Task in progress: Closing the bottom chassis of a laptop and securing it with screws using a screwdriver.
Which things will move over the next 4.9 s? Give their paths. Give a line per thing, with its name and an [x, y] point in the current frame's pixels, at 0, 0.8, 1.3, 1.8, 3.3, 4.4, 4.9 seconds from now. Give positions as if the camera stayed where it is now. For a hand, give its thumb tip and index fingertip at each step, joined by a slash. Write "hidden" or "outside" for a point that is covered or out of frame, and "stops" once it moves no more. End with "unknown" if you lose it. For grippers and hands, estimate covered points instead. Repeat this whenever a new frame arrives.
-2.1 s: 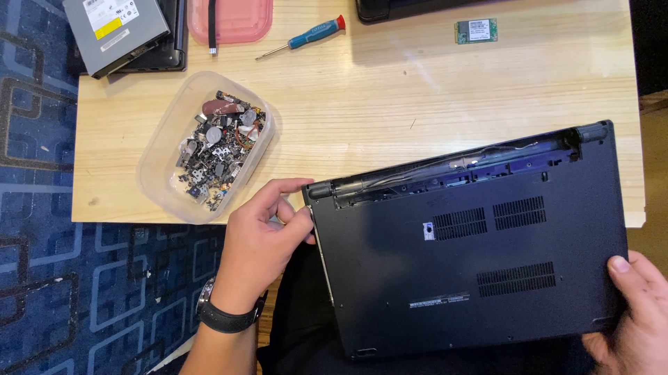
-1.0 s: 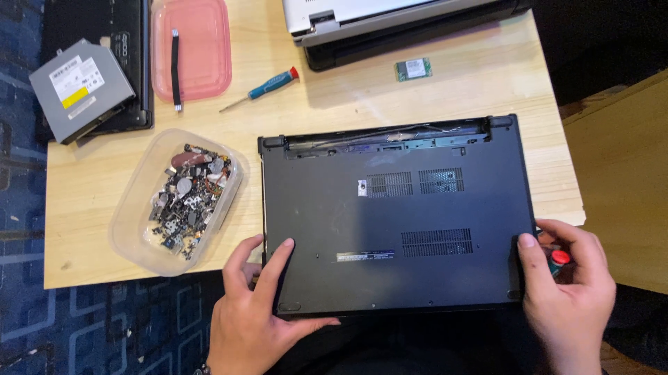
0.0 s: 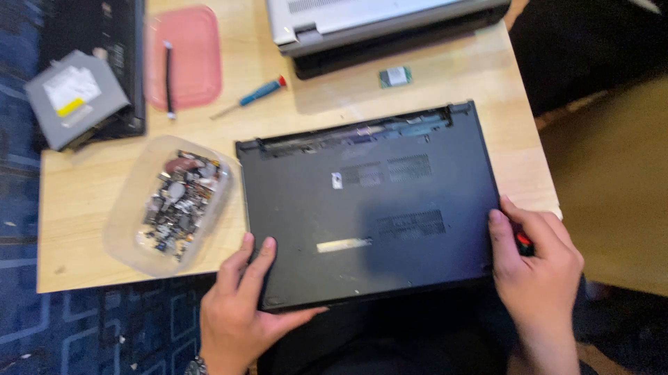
teal screwdriver with red cap: [522, 243] [591, 266] [384, 143] [355, 143] hidden hidden [354, 166]
left hand: [321, 305]/[270, 244] [322, 304]/[268, 244] [321, 304]/[269, 245] [321, 304]/[270, 246] [321, 307]/[268, 245] [340, 276]/[336, 251] [338, 271]/[334, 247]
right hand: [497, 216]/[502, 205] [563, 216]/[553, 203] [412, 36]/[397, 78] [323, 114]/[318, 137] [324, 153]/[342, 159] [330, 170]/[325, 158] [378, 187]/[402, 198]

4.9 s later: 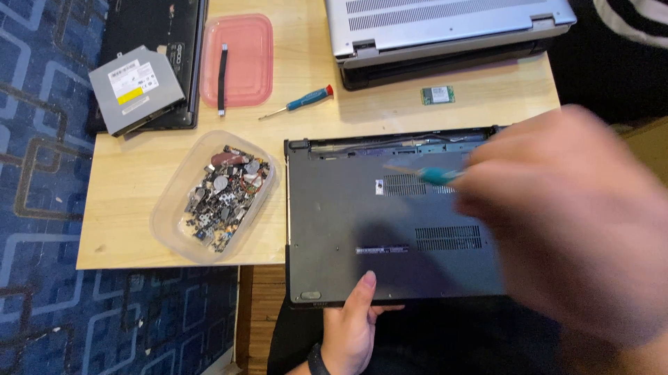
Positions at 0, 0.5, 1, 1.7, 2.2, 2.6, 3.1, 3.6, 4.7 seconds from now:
black laptop with vented bottom cover: [409, 214] [413, 198] [412, 191] stops
teal screwdriver with red cap: [430, 175] [528, 186] [585, 166] [598, 168] [596, 168] [595, 169] [573, 172] [569, 175] [416, 255]
small green wireless card with white label: [437, 95] [437, 95] [437, 95] [437, 95] [384, 117] [325, 141] [217, 186] [351, 204] [363, 226]
left hand: [367, 277]/[362, 254] [360, 254]/[376, 247] [369, 254]/[418, 273] [426, 83]/[426, 94] [420, 87]/[434, 96] [438, 84]/[460, 75] [228, 197]/[223, 171] [355, 213]/[351, 191] [358, 233]/[358, 207]
right hand: [459, 196]/[472, 208] [552, 198]/[563, 187] [613, 171]/[611, 173] [624, 172]/[618, 171] [624, 176]/[619, 176] [621, 175]/[621, 178] [597, 180]/[595, 180] [596, 179]/[596, 183] [381, 247]/[385, 215]

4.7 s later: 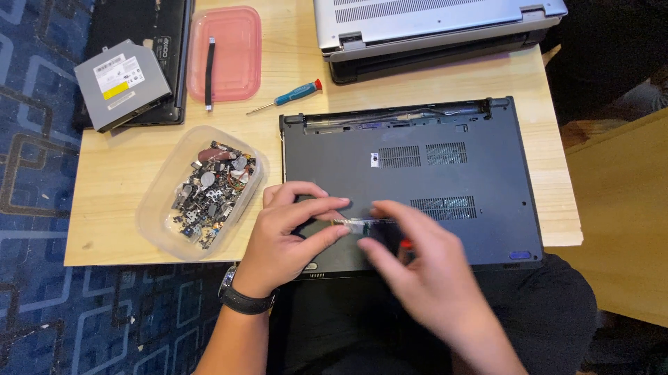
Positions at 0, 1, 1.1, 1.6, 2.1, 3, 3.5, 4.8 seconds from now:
teal screwdriver with red cap: [405, 253] [541, 214] [538, 215] [515, 206] [456, 204] hidden hidden [572, 207]
small green wireless card with white label: [353, 224] [495, 207] [494, 207] [493, 203] [394, 198] [387, 201] [379, 189] [378, 15]
left hand: [346, 230]/[347, 204] [343, 225]/[340, 200] [343, 224]/[340, 200] [344, 224]/[343, 202] [341, 220]/[341, 203] [401, 215]/[383, 189] [366, 189]/[379, 179] [349, 58]/[322, 10]
right hand: [369, 245]/[374, 212] [493, 198]/[503, 197] [492, 200]/[503, 200] [482, 202]/[496, 204] [413, 197]/[441, 175] [547, 174]/[548, 175] [561, 179]/[557, 183] [569, 180]/[564, 185]

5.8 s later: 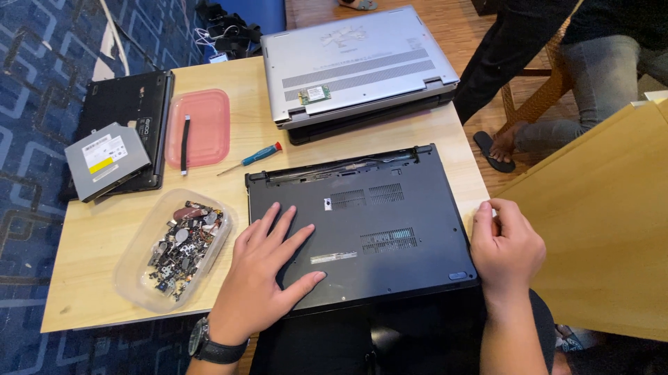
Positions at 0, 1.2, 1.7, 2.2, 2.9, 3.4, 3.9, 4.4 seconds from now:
teal screwdriver with red cap: hidden hidden hidden hidden [501, 228] [374, 210] [394, 206] [356, 201]
left hand: [320, 275]/[312, 227] [307, 260]/[308, 232] [307, 259]/[307, 233] [306, 259]/[307, 232] [304, 254]/[307, 235] stops
right hand: [488, 207]/[484, 209] [490, 208]/[486, 210] [491, 209]/[486, 209] [490, 208]/[486, 209] [485, 213]/[488, 182] [364, 213]/[357, 197] [386, 211]/[406, 200] [349, 210]/[354, 193]

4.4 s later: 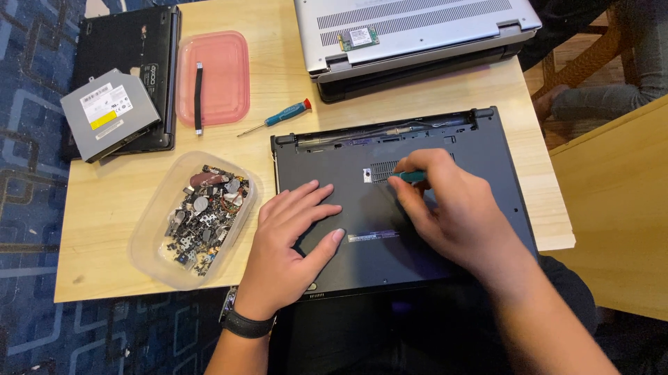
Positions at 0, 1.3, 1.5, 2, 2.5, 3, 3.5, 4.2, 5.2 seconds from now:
black laptop with vented bottom cover: [398, 201] [398, 201] [398, 201] [398, 201] [398, 201] [398, 201] [398, 201] [398, 201] [390, 213]
teal screwdriver with red cap: [407, 177] [505, 198] [500, 212] [565, 264] [549, 275] [551, 272] [543, 251] [548, 263] [545, 279]
left hand: [340, 234]/[342, 214] [341, 235]/[344, 214] [342, 234]/[344, 214] [342, 235]/[344, 215] [343, 234]/[345, 216] [342, 237]/[343, 215] [342, 233]/[344, 214] [319, 233]/[324, 221] [275, 279]/[306, 302]
right hand: [397, 187]/[405, 167] [502, 191]/[532, 164] [500, 204]/[531, 167] [533, 246]/[536, 234] [504, 274]/[526, 237] [509, 269]/[524, 241] [500, 252]/[523, 234] [507, 248]/[530, 262] [517, 259]/[522, 255]

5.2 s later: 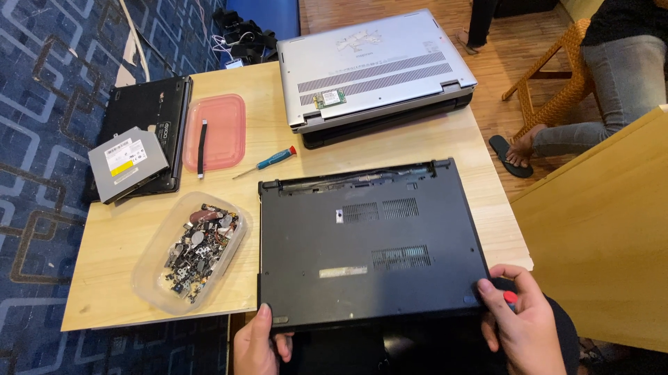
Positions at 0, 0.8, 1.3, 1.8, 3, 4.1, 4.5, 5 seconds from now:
black laptop with vented bottom cover: [371, 244] [371, 250] [374, 253] [378, 265] [377, 242] stops
teal screwdriver with red cap: [510, 300] [510, 301] [516, 306] [516, 298] [525, 297] [516, 304] [502, 323] [493, 318]
left hand: [263, 307]/[293, 331] [296, 318]/[298, 305] [283, 312]/[287, 319] [284, 301]/[292, 308] [346, 278]/[288, 215] [339, 258]/[291, 202] [340, 259]/[292, 203] [364, 286]/[332, 226]
right hand: [484, 282]/[489, 279] [480, 285]/[484, 309] [483, 290]/[471, 304] [487, 283]/[479, 288] [508, 276]/[506, 282] [466, 317]/[498, 256] [463, 317]/[494, 267] [493, 298]/[490, 272]

